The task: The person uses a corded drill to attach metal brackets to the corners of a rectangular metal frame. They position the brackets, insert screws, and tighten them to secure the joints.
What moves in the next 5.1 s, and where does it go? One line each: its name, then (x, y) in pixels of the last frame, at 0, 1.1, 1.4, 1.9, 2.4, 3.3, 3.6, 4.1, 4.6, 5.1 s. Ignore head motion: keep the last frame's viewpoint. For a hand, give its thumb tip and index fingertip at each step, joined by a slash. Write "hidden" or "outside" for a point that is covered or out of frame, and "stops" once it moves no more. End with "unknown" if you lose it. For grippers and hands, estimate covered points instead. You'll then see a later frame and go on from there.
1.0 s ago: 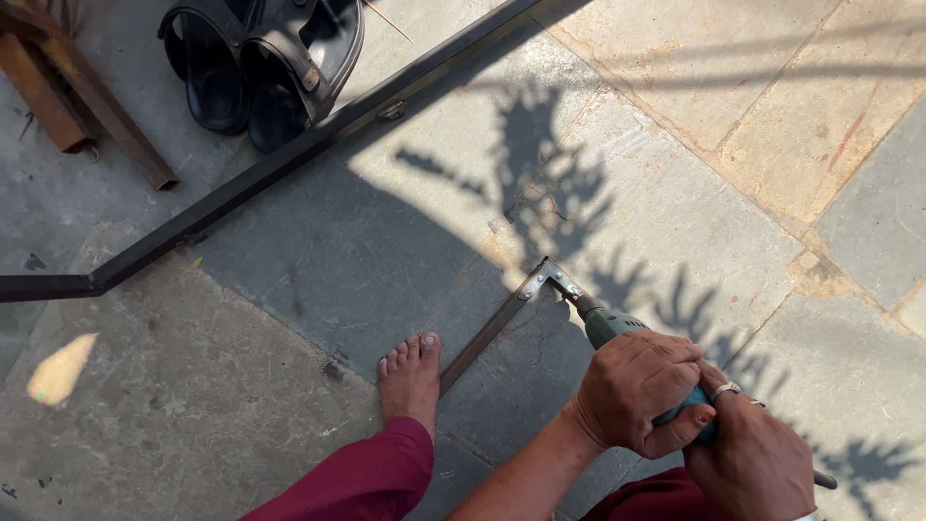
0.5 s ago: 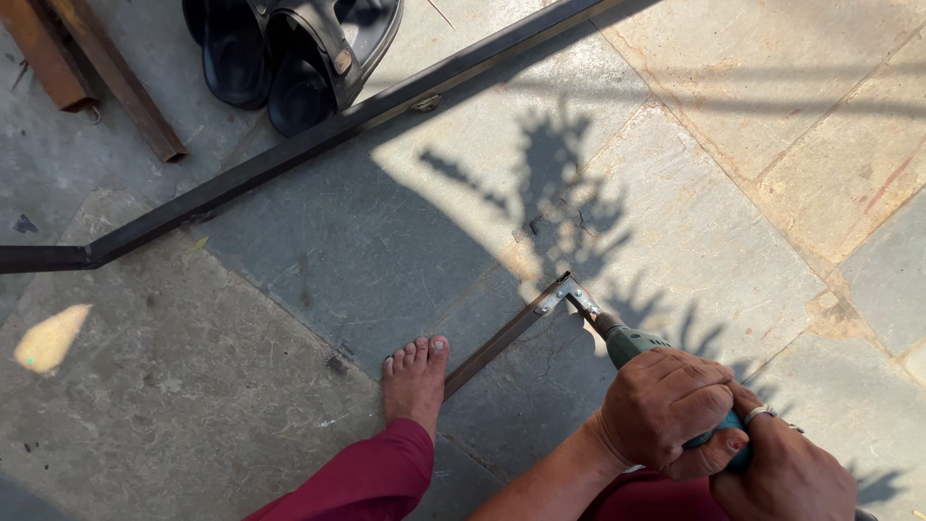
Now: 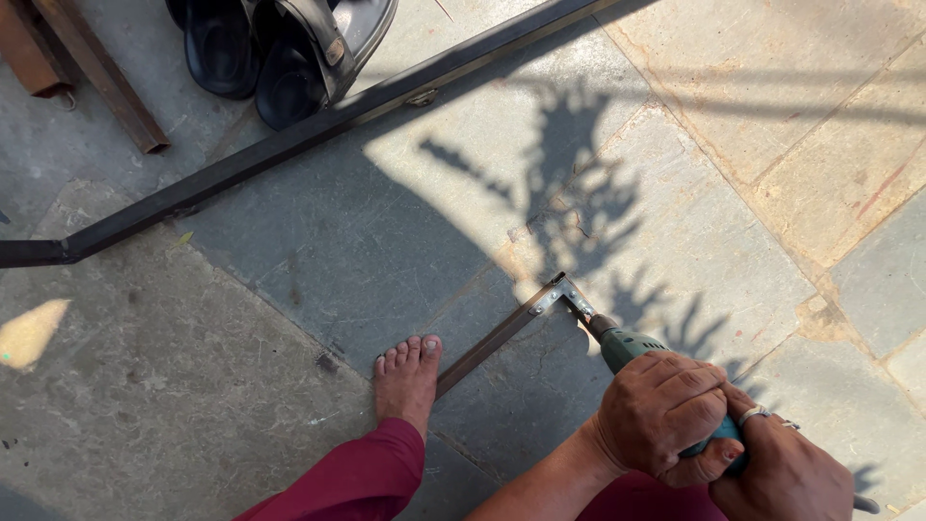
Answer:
green corded drill: (634, 350) (668, 387) (778, 492) outside (699, 444) (659, 414) (655, 426) (627, 420) (625, 400) (626, 392)
small silver screw: hidden hidden hidden hidden (555, 328) (539, 333) (536, 340) (542, 316) (543, 297) (544, 311)
left hand: (738, 442)/(712, 409) (620, 405)/(590, 351) (617, 417)/(637, 406) (633, 427)/(636, 429) (550, 326)/(555, 319) (533, 319)/(544, 325) (534, 324)/(542, 332) (537, 306)/(540, 315) (536, 299)/(547, 300) (542, 319)/(522, 290)
right hand: (719, 445)/(734, 387) (669, 446)/(701, 377) outside/(822, 501) outside (709, 512)/(748, 458) (672, 478)/(693, 428) (670, 489)/(691, 421) (638, 476)/(667, 412) (636, 450)/(661, 387) (631, 437)/(664, 377)

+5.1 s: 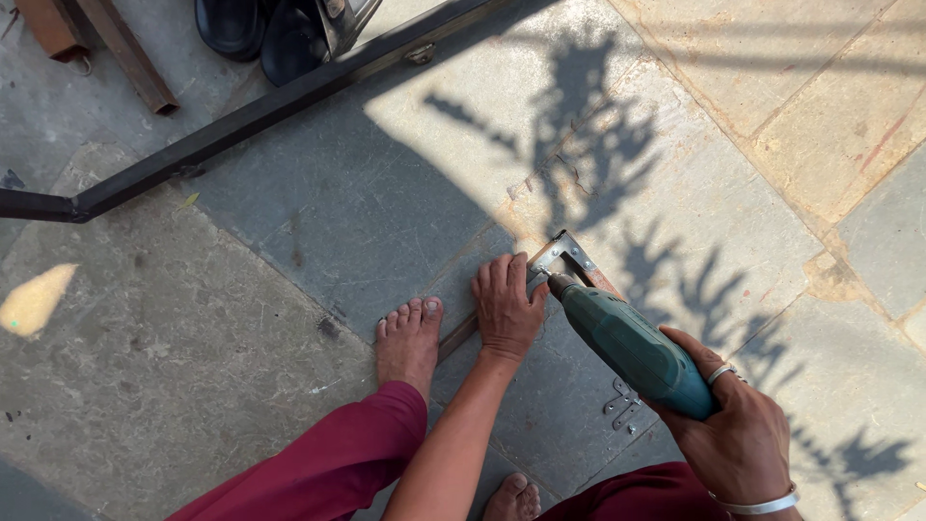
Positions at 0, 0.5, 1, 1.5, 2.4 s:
green corded drill: (632, 349) (631, 347) (628, 345) (609, 333) (611, 336)
left hand: (545, 289)/(524, 258) (540, 272)/(536, 273) (525, 259)/(531, 249) (792, 358)/(730, 324) (768, 360)/(717, 340)
right hand: (638, 394)/(670, 330) (638, 391)/(670, 326) (645, 389)/(665, 324) (689, 364)/(704, 344) (770, 349)/(719, 333)

